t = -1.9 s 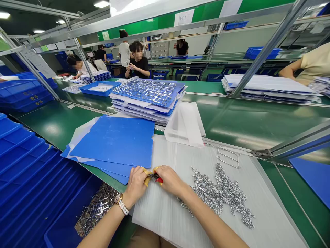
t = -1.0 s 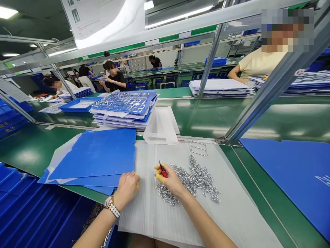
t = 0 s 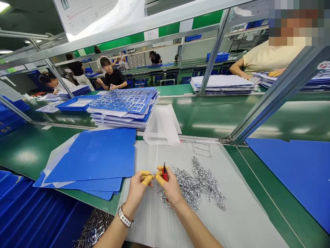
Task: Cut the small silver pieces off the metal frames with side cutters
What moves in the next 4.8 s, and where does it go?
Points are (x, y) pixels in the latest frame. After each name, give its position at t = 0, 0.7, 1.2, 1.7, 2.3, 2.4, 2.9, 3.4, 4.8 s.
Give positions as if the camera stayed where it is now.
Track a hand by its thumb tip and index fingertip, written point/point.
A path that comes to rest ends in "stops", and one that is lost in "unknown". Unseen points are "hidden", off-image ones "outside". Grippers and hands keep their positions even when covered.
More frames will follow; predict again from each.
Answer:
red-handled side cutters: (165, 176) (162, 183) (166, 191) (166, 192) (173, 190) (170, 195) (173, 189) (173, 187) (166, 190)
small silver piece: (154, 177) (151, 179) (156, 186) (156, 187) (158, 185) (158, 184) (156, 183) (157, 182) (158, 186)
left hand: (152, 176)/(152, 175) (149, 177)/(149, 177) (153, 185)/(154, 185) (153, 186)/(155, 188) (157, 182)/(156, 182) (157, 182)/(156, 182) (156, 178)/(154, 179) (157, 181)/(155, 180) (158, 186)/(159, 184)
right hand: (156, 175)/(158, 169) (160, 183)/(158, 178) (169, 193)/(163, 186) (171, 195)/(166, 191) (170, 191)/(165, 183) (169, 195)/(162, 187) (174, 191)/(169, 185) (174, 190)/(170, 184) (173, 193)/(168, 191)

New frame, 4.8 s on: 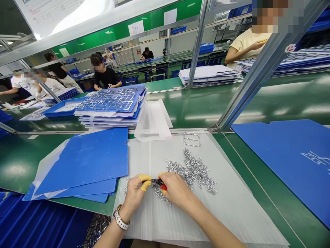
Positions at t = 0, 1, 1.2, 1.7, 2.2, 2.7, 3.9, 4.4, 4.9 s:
red-handled side cutters: (160, 184) (163, 184) (163, 184) (163, 185) (168, 181) (173, 192) (139, 176) (133, 172) (132, 178)
left hand: (151, 181)/(153, 179) (150, 178)/(149, 176) (150, 179)/(150, 177) (150, 181)/(151, 179) (151, 178)/(150, 176) (155, 177)/(156, 175) (127, 183)/(129, 184) unknown
right hand: (167, 186)/(162, 184) (165, 186)/(164, 187) (165, 187)/(165, 187) (166, 189)/(166, 188) (168, 184)/(164, 180) (171, 189)/(165, 184) (141, 177)/(135, 173) (135, 172)/(130, 172) (136, 172)/(127, 171)

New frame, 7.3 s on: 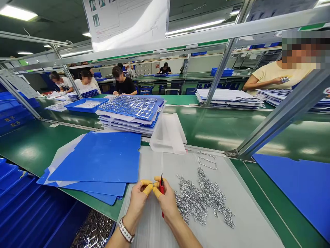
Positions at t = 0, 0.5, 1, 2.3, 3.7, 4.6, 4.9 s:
red-handled side cutters: (162, 188) (161, 188) (167, 199) (168, 217) (177, 204) (180, 203) (151, 200)
small silver piece: (154, 185) (151, 186) (156, 192) (158, 196) (169, 198) hidden hidden
left hand: (153, 184)/(152, 184) (150, 183)/(149, 184) (155, 192)/(155, 192) (158, 193)/(157, 193) (168, 198)/(169, 198) (153, 196)/(157, 192) (132, 199)/(134, 196)
right hand: (154, 185)/(156, 178) (157, 193)/(156, 187) (169, 201)/(165, 197) (173, 218)/(161, 207) (181, 206)/(176, 200) (179, 204)/(175, 197) (153, 203)/(148, 196)

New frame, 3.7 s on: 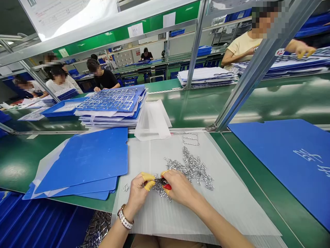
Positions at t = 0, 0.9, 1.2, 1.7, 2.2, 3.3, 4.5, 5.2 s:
red-handled side cutters: (164, 184) (166, 183) (140, 187) (133, 183) (124, 190) (154, 175) (160, 174) (155, 179)
small silver piece: hidden hidden (127, 189) (125, 187) (111, 190) (144, 173) (148, 178) hidden
left hand: (154, 181)/(156, 181) (141, 183)/(144, 179) (123, 190)/(125, 187) (122, 190)/(125, 189) (110, 190)/(111, 186) (144, 175)/(143, 175) (150, 178)/(149, 176) (123, 187)/(127, 186)
right hand: (168, 184)/(163, 181) (165, 183)/(162, 179) (143, 189)/(138, 184) (135, 185)/(131, 182) (130, 188)/(123, 188) (146, 172)/(148, 166) (155, 174)/(153, 167) (150, 179)/(148, 172)

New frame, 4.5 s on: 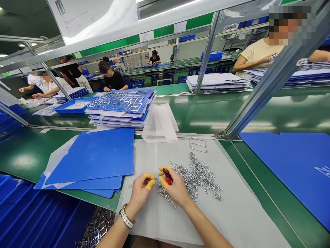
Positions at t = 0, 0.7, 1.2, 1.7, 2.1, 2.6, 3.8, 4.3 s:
red-handled side cutters: (168, 177) (162, 182) (163, 184) (170, 183) (218, 202) (239, 198) (272, 211) (274, 214)
large white foam sheet: (191, 192) (191, 192) (191, 192) (191, 192) (191, 192) (189, 195) (205, 201) (223, 193)
left hand: (157, 180)/(156, 179) (129, 186)/(133, 186) (144, 179)/(144, 179) (160, 187)/(161, 185) (157, 179)/(160, 174) (142, 179)/(142, 181) (151, 190)/(151, 189) (181, 151)/(175, 148)
right hand: (162, 177)/(161, 169) (157, 182)/(156, 174) (159, 185)/(156, 178) (159, 180)/(161, 178) (208, 196)/(206, 187) (243, 201)/(239, 192) (272, 210)/(271, 199) (274, 215)/(270, 203)

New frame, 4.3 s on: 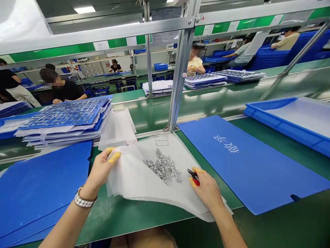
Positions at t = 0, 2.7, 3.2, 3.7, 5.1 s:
red-handled side cutters: (194, 177) hidden hidden hidden (84, 175)
large white foam sheet: (160, 176) hidden hidden hidden (105, 158)
thin white foam sheet: (4, 172) (4, 172) (4, 172) outside hidden

